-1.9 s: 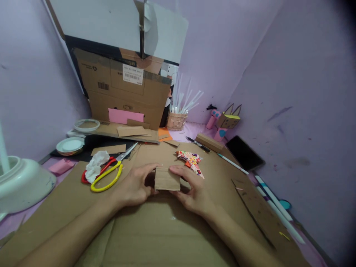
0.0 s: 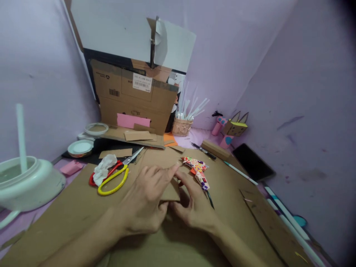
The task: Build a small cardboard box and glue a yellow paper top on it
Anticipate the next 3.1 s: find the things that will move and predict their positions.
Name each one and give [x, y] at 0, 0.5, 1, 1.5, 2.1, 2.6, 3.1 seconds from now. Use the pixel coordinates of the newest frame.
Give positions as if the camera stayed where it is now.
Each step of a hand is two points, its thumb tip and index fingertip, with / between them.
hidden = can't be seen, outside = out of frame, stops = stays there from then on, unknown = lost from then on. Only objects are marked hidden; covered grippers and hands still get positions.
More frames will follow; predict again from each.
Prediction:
small cardboard box: [171, 193] [171, 177] [171, 184] [170, 181] [171, 182] [169, 183] [169, 185]
left hand: [163, 200]/[179, 163] [163, 190]/[165, 165] [160, 193]/[166, 168] [160, 193]/[165, 168] [159, 194]/[166, 168] [157, 197]/[164, 167] [157, 197]/[163, 166]
right hand: [174, 202]/[170, 169] [176, 191]/[179, 169] [176, 193]/[173, 175] stops

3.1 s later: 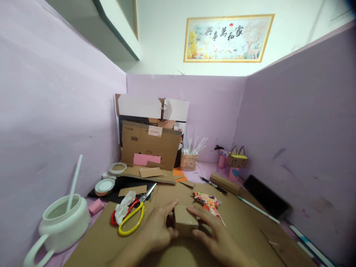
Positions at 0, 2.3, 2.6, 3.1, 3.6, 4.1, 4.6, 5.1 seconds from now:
small cardboard box: [185, 221] [185, 218] [186, 219] [181, 206] [194, 222] [192, 228] [192, 221] [192, 219]
left hand: [175, 235]/[177, 201] [179, 222]/[176, 202] [180, 229]/[179, 204] [175, 203]/[176, 208] [184, 212]/[177, 198] [188, 216]/[183, 204] [183, 202]/[192, 208] [180, 203]/[180, 206]
right hand: [193, 230]/[188, 211] [197, 233]/[191, 206] [195, 233]/[189, 209] [209, 216]/[198, 192] [197, 220]/[194, 197] [197, 216]/[191, 204] [183, 241]/[197, 197] [199, 224]/[194, 199]

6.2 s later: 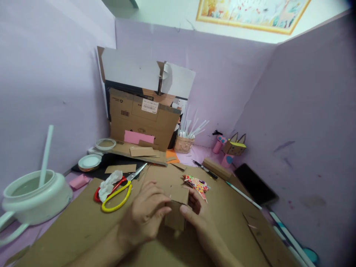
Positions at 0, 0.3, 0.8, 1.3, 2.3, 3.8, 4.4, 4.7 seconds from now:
small cardboard box: [177, 208] [175, 209] [177, 206] [179, 204] [179, 190] stops
left hand: [165, 204]/[171, 202] [162, 200]/[170, 208] [151, 172]/[143, 187] [166, 198]/[167, 178] [180, 212]/[176, 226] [182, 214]/[170, 223] [183, 226]/[171, 235] [166, 195]/[161, 207]
right hand: [181, 207]/[181, 189] [176, 208]/[180, 190] [182, 210]/[182, 188] [181, 227]/[185, 191] [179, 221]/[181, 227] [181, 223]/[178, 227] [191, 214]/[192, 218] [196, 206]/[198, 220]

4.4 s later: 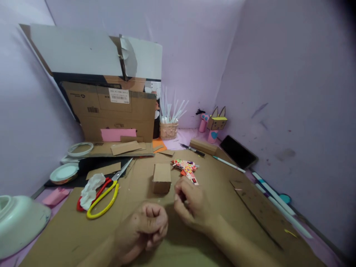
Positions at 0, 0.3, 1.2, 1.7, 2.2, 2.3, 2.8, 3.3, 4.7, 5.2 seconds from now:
small cardboard box: [162, 179] [162, 179] [158, 179] [150, 179] [154, 178] [155, 177] [155, 179] hidden [121, 173] [130, 178]
left hand: [165, 214]/[157, 226] [146, 188]/[143, 202] [151, 175]/[147, 168] [150, 178]/[149, 167] [156, 190]/[149, 166] [158, 194]/[150, 167] [158, 194]/[148, 170] unknown
right hand: [178, 198]/[178, 202] [180, 190]/[184, 202] [170, 190]/[173, 164] [177, 183]/[178, 173] [176, 183]/[180, 175] [178, 180]/[182, 179] [185, 178]/[181, 176] [183, 181]/[182, 174] [212, 164]/[218, 158] [206, 173]/[209, 170]

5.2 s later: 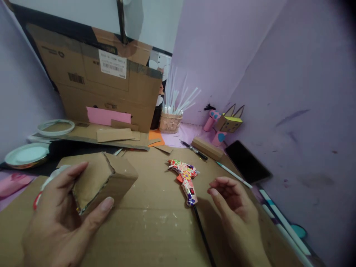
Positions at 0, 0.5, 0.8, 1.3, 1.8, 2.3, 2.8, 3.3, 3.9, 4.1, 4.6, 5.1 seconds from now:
small cardboard box: [105, 182] [113, 185] [109, 175] [105, 177] [114, 191] [142, 211] [135, 215] [134, 221] [145, 234] [142, 241] [144, 238] [124, 200]
left hand: [109, 193]/[82, 163] [118, 197]/[102, 168] [114, 181]/[95, 159] [109, 183]/[93, 159] [120, 202]/[105, 171] [122, 245]/[120, 178] [137, 237]/[128, 183] [128, 232]/[125, 190] [123, 239]/[138, 220] [121, 242]/[135, 221] [123, 246]/[139, 219] [118, 215]/[116, 182]
right hand: [212, 189]/[216, 184] [144, 238]/[161, 193] outside/[99, 221] outside unknown

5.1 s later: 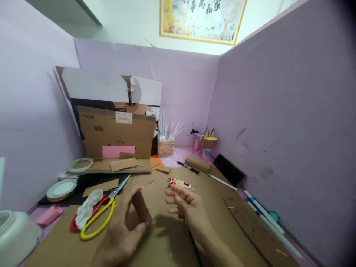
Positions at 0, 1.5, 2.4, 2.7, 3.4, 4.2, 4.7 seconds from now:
small cardboard box: [143, 203] [147, 207] [156, 215] [153, 209] [154, 216] [154, 204] [156, 208]
left hand: [140, 216]/[138, 190] [148, 217]/[142, 188] [154, 210]/[151, 194] [152, 217]/[147, 189] unknown
right hand: [173, 195]/[170, 186] [184, 192]/[185, 212] [164, 204]/[159, 199] [164, 211]/[162, 192] [158, 216]/[161, 197] [158, 224]/[164, 188] [158, 214]/[164, 189]

